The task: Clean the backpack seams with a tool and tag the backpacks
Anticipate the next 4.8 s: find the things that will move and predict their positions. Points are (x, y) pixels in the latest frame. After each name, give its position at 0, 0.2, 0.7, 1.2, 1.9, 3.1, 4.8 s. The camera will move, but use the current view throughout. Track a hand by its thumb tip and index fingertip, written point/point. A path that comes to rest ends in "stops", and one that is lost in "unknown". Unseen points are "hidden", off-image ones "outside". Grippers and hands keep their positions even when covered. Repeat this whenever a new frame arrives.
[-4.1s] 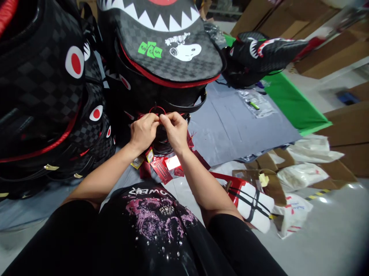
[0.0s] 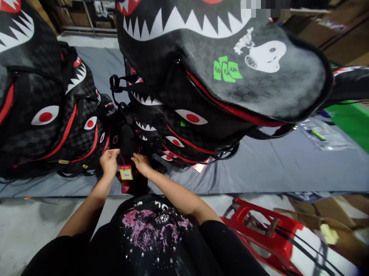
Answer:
bundle of red hang tags: (131, 181) (134, 171) stops
red hang tag with yellow label: hidden hidden hidden (159, 186) (177, 184) (190, 183) (184, 183)
left hand: (117, 149)/(117, 150) (99, 139)/(98, 138) (154, 177)/(158, 179) (176, 171)/(177, 173) (184, 174)/(183, 173) (189, 175)/(191, 174) (187, 174)/(187, 176)
right hand: (132, 157)/(130, 154) (138, 153)/(139, 145) (159, 171)/(155, 163) (187, 171)/(185, 168) (197, 172)/(193, 171) (191, 171)/(193, 174) (189, 170)/(188, 173)

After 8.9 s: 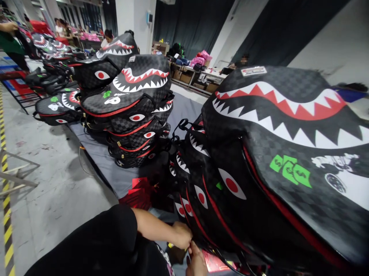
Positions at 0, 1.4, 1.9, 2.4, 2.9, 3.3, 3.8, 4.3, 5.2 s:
bundle of red hang tags: (140, 193) (140, 193) (140, 193) (140, 193) (140, 197) (144, 197) (146, 197) (148, 195) (153, 190)
red hang tag with yellow label: (175, 251) (173, 231) (178, 233) (176, 230) (184, 231) (184, 231) (184, 231) hidden hidden
red hang tag with yellow label: hidden hidden hidden hidden hidden hidden (160, 217) (169, 225) (182, 235)
left hand: (189, 249)/(189, 250) (184, 241)/(184, 239) (186, 238)/(184, 239) (163, 201)/(164, 202) (157, 187)/(159, 187) (167, 183)/(163, 184) (167, 190)/(164, 188) unknown

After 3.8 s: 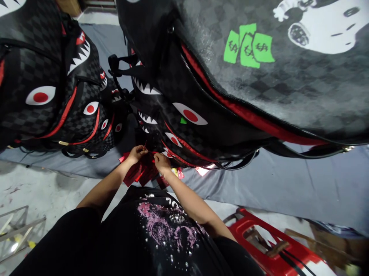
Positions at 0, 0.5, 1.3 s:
red hang tag with yellow label: (156, 175) (164, 177) (176, 177)
right hand: (157, 157)/(154, 159) (172, 172)/(169, 174) (196, 172)/(195, 169)

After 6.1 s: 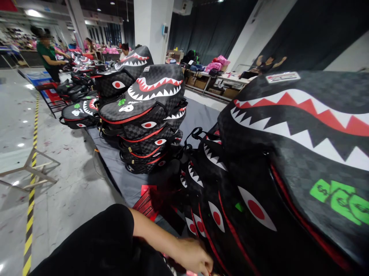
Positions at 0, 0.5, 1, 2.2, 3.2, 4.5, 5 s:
left hand: outside/(207, 275) outside (207, 275)/(206, 275) (205, 264)/(205, 262) (205, 266)/(204, 270) unknown

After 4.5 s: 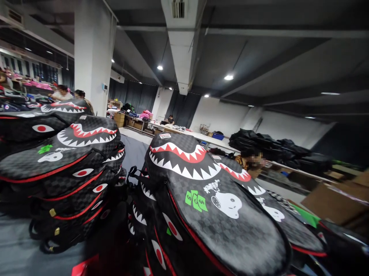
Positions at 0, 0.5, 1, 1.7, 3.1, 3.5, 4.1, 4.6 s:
bundle of red hang tags: (89, 266) (89, 266) (89, 266) (89, 266) outside outside outside outside

